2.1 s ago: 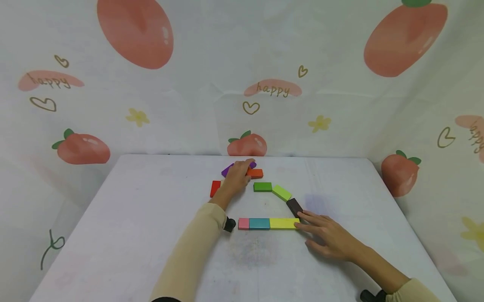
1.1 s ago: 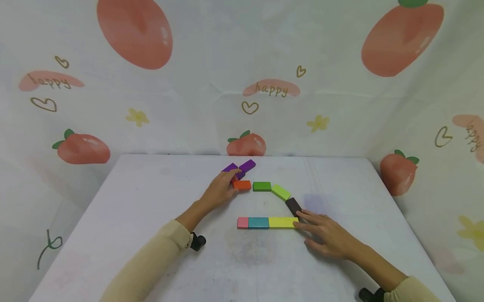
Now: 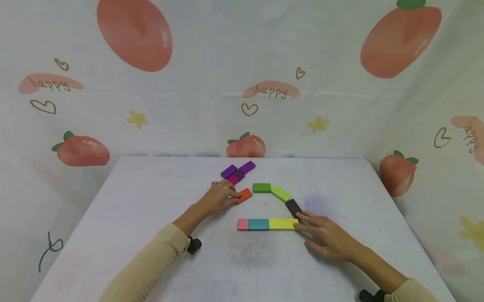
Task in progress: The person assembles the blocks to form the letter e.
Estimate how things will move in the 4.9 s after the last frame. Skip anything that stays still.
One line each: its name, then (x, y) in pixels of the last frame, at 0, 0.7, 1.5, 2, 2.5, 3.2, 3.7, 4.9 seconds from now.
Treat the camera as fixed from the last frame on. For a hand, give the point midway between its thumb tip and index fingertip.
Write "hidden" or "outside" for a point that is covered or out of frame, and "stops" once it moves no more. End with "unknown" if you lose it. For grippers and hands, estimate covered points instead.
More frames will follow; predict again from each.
left hand: (237, 200) (240, 201) (242, 201) (242, 199) (240, 173) (240, 164) stops

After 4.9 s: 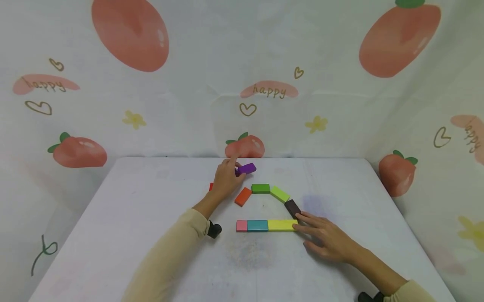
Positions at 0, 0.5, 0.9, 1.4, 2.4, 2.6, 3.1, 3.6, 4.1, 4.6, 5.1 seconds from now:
purple block: (247, 169) (237, 182) (230, 194) (226, 213) (232, 217) stops
left hand: (240, 165) (230, 180) (223, 193) (221, 213) (227, 223) (228, 223) (229, 222) (230, 220) (232, 216) stops

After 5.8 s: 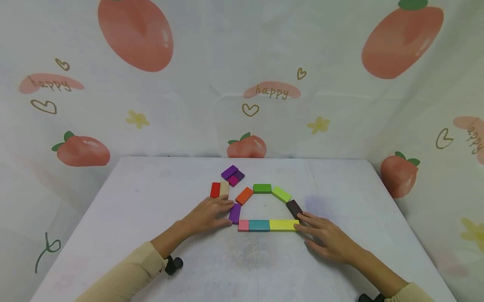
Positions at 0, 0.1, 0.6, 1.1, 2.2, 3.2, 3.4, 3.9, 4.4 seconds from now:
red block: (215, 190) (215, 190) (215, 190) (215, 190) (215, 191) (211, 208) (211, 214) (212, 219) (217, 226)
left hand: (230, 216) (230, 216) (231, 215) (231, 215) (212, 189) (208, 207) (208, 212) (207, 222) (213, 230)

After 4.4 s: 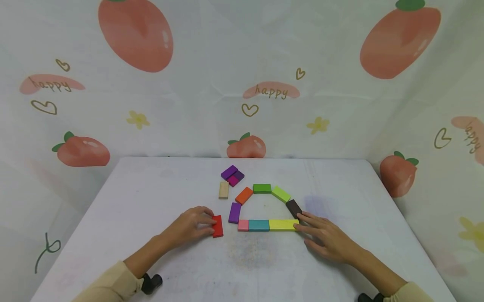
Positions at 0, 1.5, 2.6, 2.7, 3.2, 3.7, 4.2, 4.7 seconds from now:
red block: (217, 226) (233, 235) stops
left hand: (212, 230) (229, 239) (230, 239) (230, 238) (231, 237) (226, 201) (222, 187) (219, 189)

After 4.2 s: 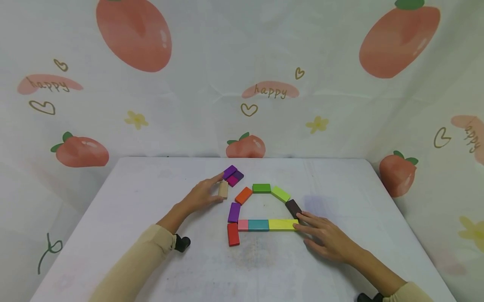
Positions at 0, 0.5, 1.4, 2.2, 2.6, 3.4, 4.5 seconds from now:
natural wood block: (223, 190) (219, 192) (222, 217) (240, 254) (242, 260) stops
left hand: (221, 187) (218, 189) (223, 214) (246, 255) (245, 264) (235, 251) (236, 247)

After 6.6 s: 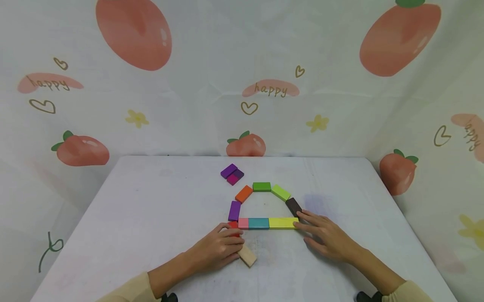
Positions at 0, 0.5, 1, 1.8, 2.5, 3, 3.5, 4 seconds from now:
left hand: (240, 256) (240, 256) (240, 256) (221, 180) (223, 172) (223, 173) (218, 173) (223, 176)

